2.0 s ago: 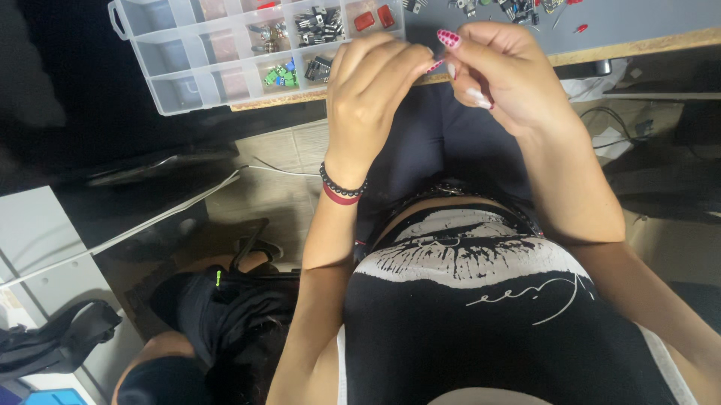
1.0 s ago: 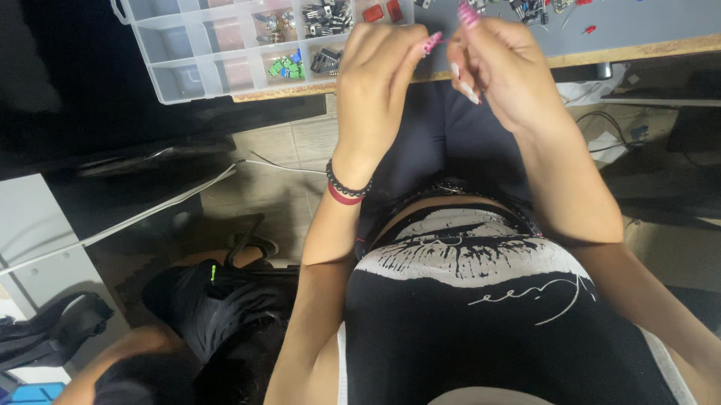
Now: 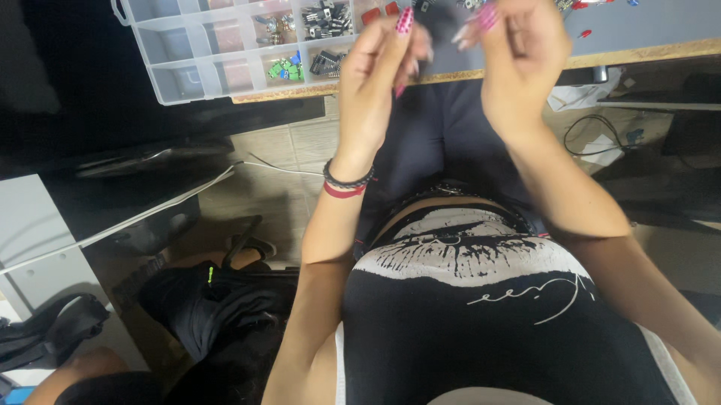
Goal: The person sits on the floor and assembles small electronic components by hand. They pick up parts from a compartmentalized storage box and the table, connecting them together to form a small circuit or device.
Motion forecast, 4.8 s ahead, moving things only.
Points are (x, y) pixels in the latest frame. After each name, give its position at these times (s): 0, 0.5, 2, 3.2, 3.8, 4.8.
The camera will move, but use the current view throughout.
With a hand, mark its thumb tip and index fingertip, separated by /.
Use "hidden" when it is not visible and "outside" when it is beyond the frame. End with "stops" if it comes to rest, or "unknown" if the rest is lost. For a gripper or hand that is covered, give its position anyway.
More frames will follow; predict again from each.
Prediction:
small component with thin red wire: (439, 36) (444, 30) (462, 20) (452, 29) (451, 18) (451, 37)
left hand: (408, 36)/(419, 33) (431, 40)/(439, 22) (441, 30)/(440, 9) (434, 24)/(432, 9) (420, 11)/(417, 23) (432, 30)/(429, 23)
right hand: (485, 12)/(481, 23) (453, 40)/(445, 59) (487, 1)/(477, 8) (470, 19)/(470, 28) (461, 27)/(483, 30) (466, 37)/(467, 32)

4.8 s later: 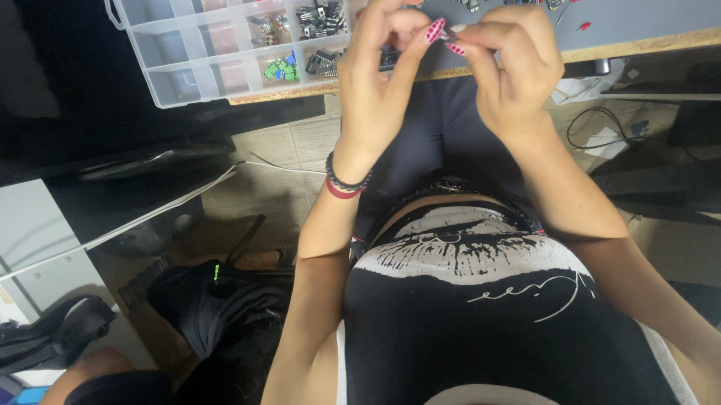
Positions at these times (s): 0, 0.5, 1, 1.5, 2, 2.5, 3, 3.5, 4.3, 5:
small component with thin red wire: (446, 36) (459, 31) (454, 27) (447, 28) (441, 45) (451, 28) (438, 45) (441, 31) (441, 77) (453, 30)
left hand: (427, 29)/(424, 22) (433, 37)/(434, 8) (429, 41)/(432, 18) (420, 48)/(434, 24) (428, 38)/(400, 24) (422, 36)/(421, 19) (424, 39)/(403, 24) (415, 31)/(404, 24) (427, 66)/(424, 41) (426, 43)/(422, 17)
right hand: (462, 35)/(463, 30) (478, 9)/(469, 61) (478, 5)/(462, 67) (453, 30)/(456, 68) (460, 40)/(462, 35) (482, 3)/(459, 68) (454, 46)/(457, 53) (492, 4)/(461, 54) (451, 74)/(455, 63) (475, 5)/(467, 52)

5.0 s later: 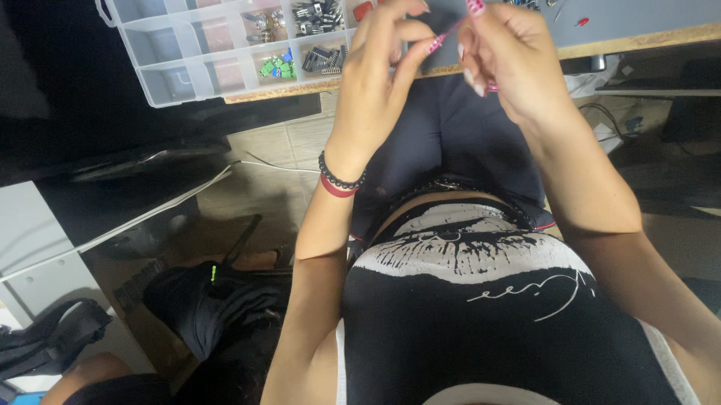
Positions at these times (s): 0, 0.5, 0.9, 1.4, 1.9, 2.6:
small component with thin red wire: (453, 28) (450, 35) (442, 68) (441, 38) (424, 55) (434, 51)
left hand: (426, 41)/(422, 15) (427, 42)/(420, 24) (423, 66)/(424, 42) (417, 50)/(410, 40) (406, 48)/(404, 45) (416, 60)/(393, 37)
right hand: (474, 4)/(466, 51) (459, 19)/(460, 44) (465, 62)/(464, 53) (475, 2)/(459, 62) (432, 63)/(432, 71) (440, 33)/(447, 34)

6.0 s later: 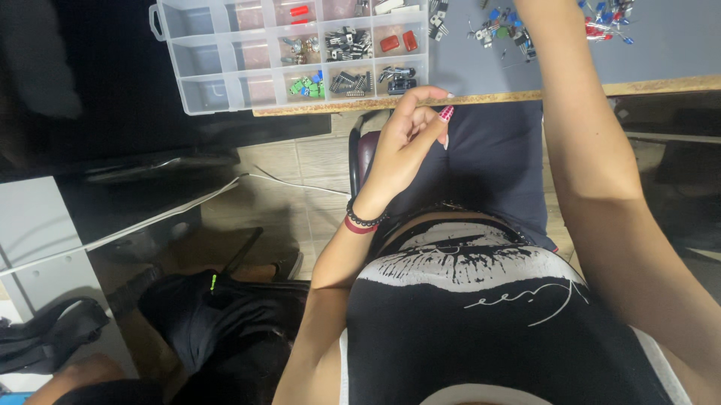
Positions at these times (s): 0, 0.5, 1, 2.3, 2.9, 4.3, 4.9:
black cylindrical capacitor with silver top: hidden hidden (507, 47) (444, 71) (452, 62) (437, 60) (451, 64)
left hand: (442, 119)/(446, 99) (442, 93)/(451, 65) (433, 61)/(442, 33) (445, 81)/(441, 55) (438, 62)/(456, 51) (428, 51)/(451, 55) (422, 51)/(450, 55)

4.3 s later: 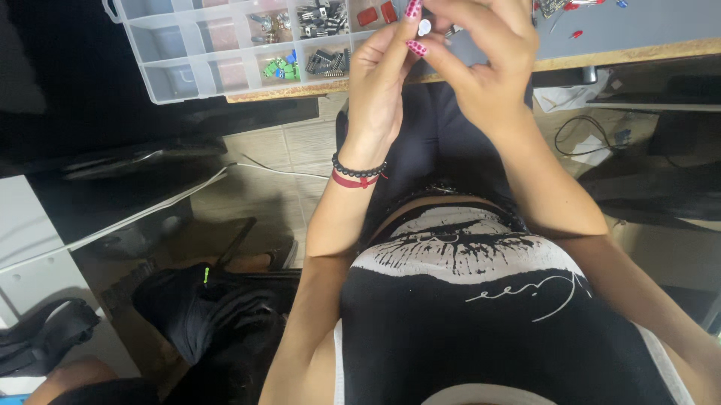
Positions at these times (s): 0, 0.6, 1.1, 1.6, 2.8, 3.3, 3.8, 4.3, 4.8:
black cylindrical capacitor with silver top: (424, 27) (440, 30) (444, 38) (479, 10) (444, 39) (436, 40) (439, 45) (436, 60) hidden
left hand: (414, 16)/(439, 21) (408, 18)/(438, 21) (427, 44)/(451, 27) (419, 43)/(414, 41) (434, 53)/(441, 16) (447, 52)/(435, 35) (442, 61)/(450, 31) (442, 73)/(446, 44) (429, 86)/(419, 82)
right hand: (418, 33)/(427, 4) (426, 31)/(472, 1) (422, 39)/(457, 21) outside (429, 36)/(439, 27) (433, 32)/(436, 31) (433, 39)/(438, 36) (426, 64)/(436, 50) (410, 74)/(410, 69)

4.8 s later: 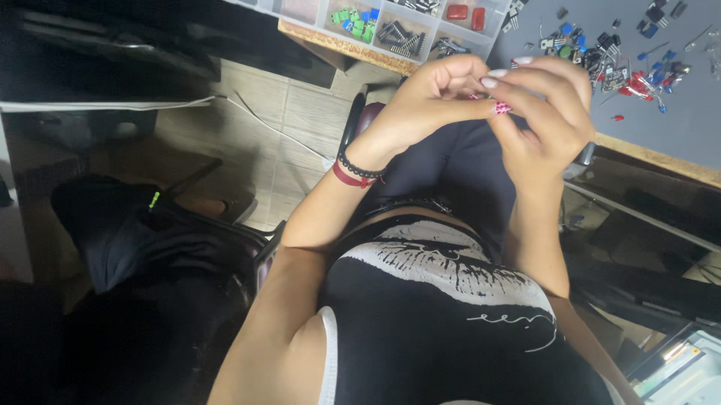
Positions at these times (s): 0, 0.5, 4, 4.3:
left hand: (497, 106)/(490, 99) (477, 100)/(493, 95) (569, 74)/(574, 92) (569, 37)/(579, 32)
right hand: (489, 87)/(489, 83) (583, 12)/(574, 28) unknown

